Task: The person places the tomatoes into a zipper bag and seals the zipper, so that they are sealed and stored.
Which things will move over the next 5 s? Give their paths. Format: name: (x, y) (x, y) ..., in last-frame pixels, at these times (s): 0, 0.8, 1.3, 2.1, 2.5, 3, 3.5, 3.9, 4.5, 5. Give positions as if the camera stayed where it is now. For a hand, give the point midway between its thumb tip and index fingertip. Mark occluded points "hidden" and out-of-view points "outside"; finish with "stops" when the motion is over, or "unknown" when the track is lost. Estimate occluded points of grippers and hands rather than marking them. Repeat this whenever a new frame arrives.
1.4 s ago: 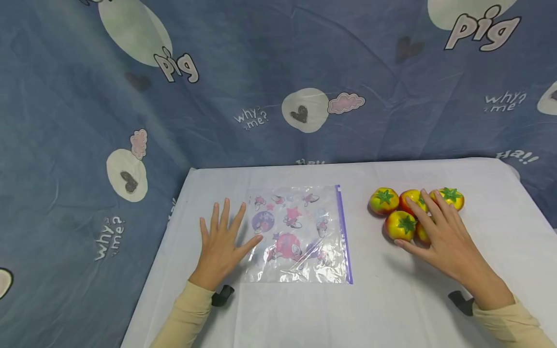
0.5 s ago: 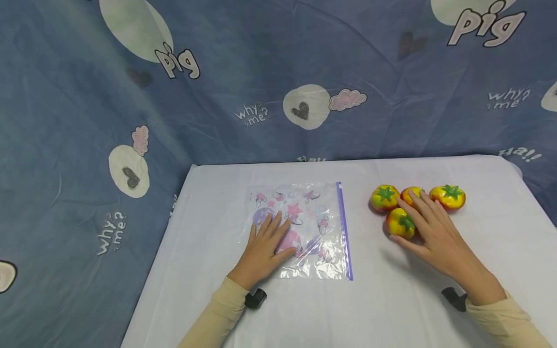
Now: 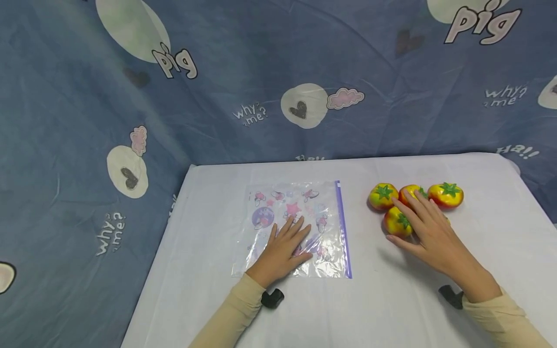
left hand: (302, 239) (301, 239) (298, 234) (292, 229) stops
right hand: (382, 220) (378, 220) (378, 222) (374, 219) (361, 217) (347, 213) (338, 207) (333, 204) (329, 199) (325, 202)

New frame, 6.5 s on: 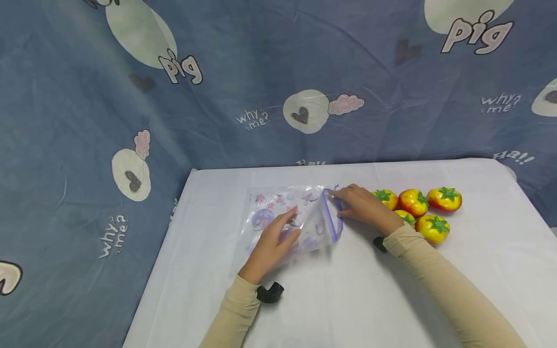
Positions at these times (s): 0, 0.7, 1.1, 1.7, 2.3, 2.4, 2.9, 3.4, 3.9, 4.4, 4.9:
left hand: (290, 218) (328, 217) (321, 230) (312, 228) stops
right hand: (325, 204) (325, 204) (326, 205) (325, 205) (324, 205) (324, 205) (323, 207) (325, 205) (346, 199) (370, 195) (376, 199)

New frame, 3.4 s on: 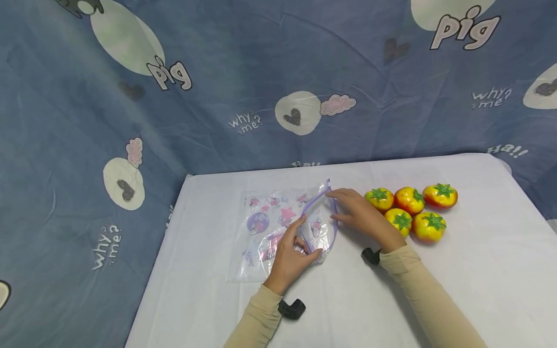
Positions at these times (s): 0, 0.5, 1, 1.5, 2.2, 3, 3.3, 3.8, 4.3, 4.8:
yellow-red tomato: (379, 199) (379, 199) (379, 199) (377, 199) (373, 194) (344, 205) (337, 209) (326, 212) (321, 213) (319, 214)
right hand: (321, 206) (341, 199) (366, 195) (371, 198) (365, 194) (338, 206) (333, 208) (322, 212) (317, 213) (317, 212)

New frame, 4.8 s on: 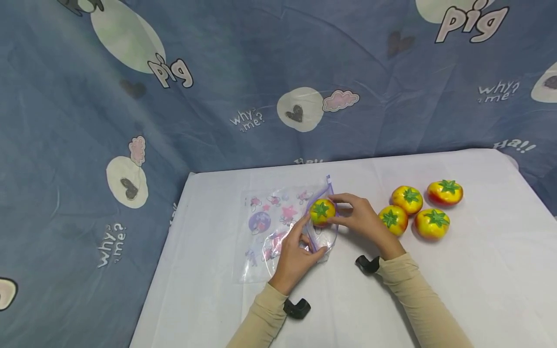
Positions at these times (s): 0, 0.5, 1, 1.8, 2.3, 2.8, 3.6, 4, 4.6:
yellow-red tomato: (322, 212) (316, 211) (308, 209) (304, 209) stops
right hand: (319, 210) (314, 210) (306, 209) (304, 209) (301, 211) (302, 211) (316, 215) (331, 218) (354, 220)

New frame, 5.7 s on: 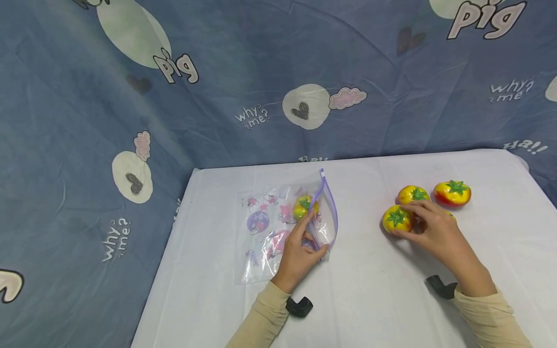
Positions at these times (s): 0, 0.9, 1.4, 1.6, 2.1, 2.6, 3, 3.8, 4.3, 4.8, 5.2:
yellow-red tomato: (397, 220) (394, 219) (386, 222) (381, 221) (365, 218) (348, 213) (342, 210) (330, 209) (327, 211) (323, 213) (322, 213)
right hand: (388, 220) (387, 221) (381, 223) (377, 223) (360, 220) (344, 214) (338, 212) (324, 210) (320, 211) stops

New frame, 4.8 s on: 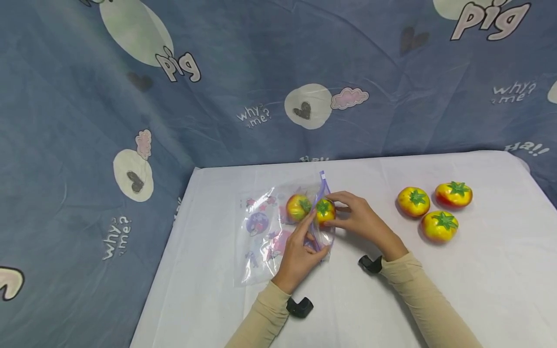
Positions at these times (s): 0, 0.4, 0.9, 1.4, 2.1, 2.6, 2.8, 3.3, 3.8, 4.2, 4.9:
yellow-red tomato: (298, 208) (298, 207) (291, 207) (287, 207) (283, 206) stops
yellow-red tomato: (324, 213) (323, 213) (315, 212) (310, 211) (305, 210) stops
right hand: (317, 211) (321, 212) (314, 212) (309, 212) (307, 212) (305, 211) (305, 210) (311, 210) (324, 207) (340, 204) (368, 201)

